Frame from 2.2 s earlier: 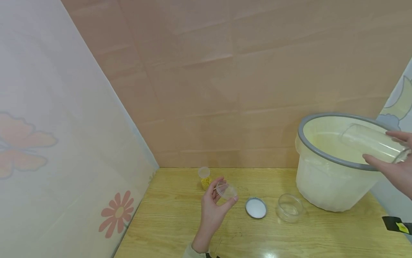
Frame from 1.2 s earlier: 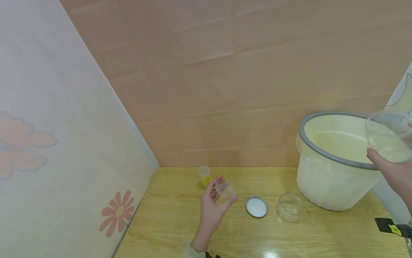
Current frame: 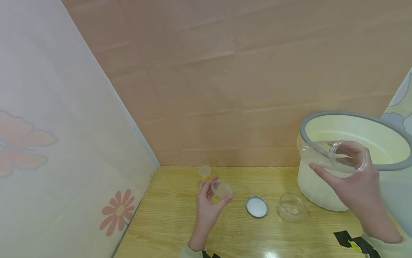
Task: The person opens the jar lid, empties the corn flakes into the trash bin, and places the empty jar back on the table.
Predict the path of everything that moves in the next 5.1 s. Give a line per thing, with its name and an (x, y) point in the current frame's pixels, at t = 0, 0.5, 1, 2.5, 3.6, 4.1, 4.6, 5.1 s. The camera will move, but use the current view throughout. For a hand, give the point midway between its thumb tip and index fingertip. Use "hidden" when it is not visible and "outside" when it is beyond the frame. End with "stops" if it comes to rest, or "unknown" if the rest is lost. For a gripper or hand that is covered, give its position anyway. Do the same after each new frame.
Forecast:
empty clear plastic jar: (332, 156) (300, 172) (273, 183) (238, 198) stops
wide translucent jar lid: (221, 189) (219, 189) (220, 189) (214, 203) stops
left hand: (229, 188) (226, 186) (225, 189) (216, 206) (217, 207) (218, 206) (216, 202) (209, 183)
right hand: (332, 159) (300, 174) (275, 187) (241, 201) (241, 203) (241, 203) (242, 203) (250, 202)

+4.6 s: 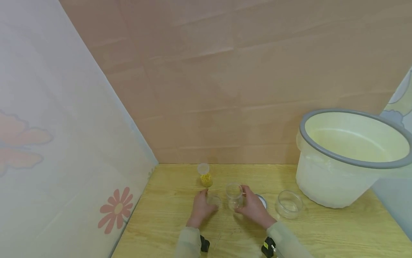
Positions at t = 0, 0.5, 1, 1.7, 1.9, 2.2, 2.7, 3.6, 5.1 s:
clear jar of corn flakes: (205, 177) (205, 177) (206, 178) (206, 179) (205, 179) (206, 180) (212, 177) (231, 183) (249, 199)
small translucent screw lid: (203, 168) (203, 168) (203, 168) (203, 170) (203, 169) (204, 168) (210, 167) (228, 172) (244, 187)
left hand: (215, 200) (208, 181) (206, 171) (207, 172) (208, 171) (208, 170) (215, 169) (236, 176) (257, 189)
right hand: (241, 201) (248, 200) (251, 204) (254, 205) (254, 204) (256, 202) (256, 197) (250, 197) (245, 205)

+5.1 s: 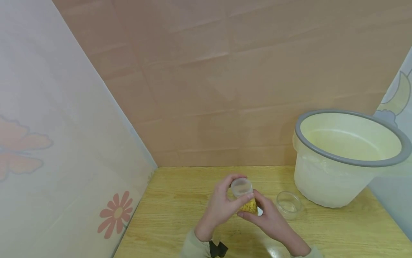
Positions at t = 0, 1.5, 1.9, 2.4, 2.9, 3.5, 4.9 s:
clear jar of corn flakes: (247, 199) (249, 197) (253, 193) (252, 194) (246, 200) stops
left hand: (254, 189) (255, 184) (251, 183) (247, 181) (251, 185) (254, 188) (253, 191)
right hand: (243, 206) (246, 199) (250, 197) (249, 197) (242, 206) (243, 204) (243, 208)

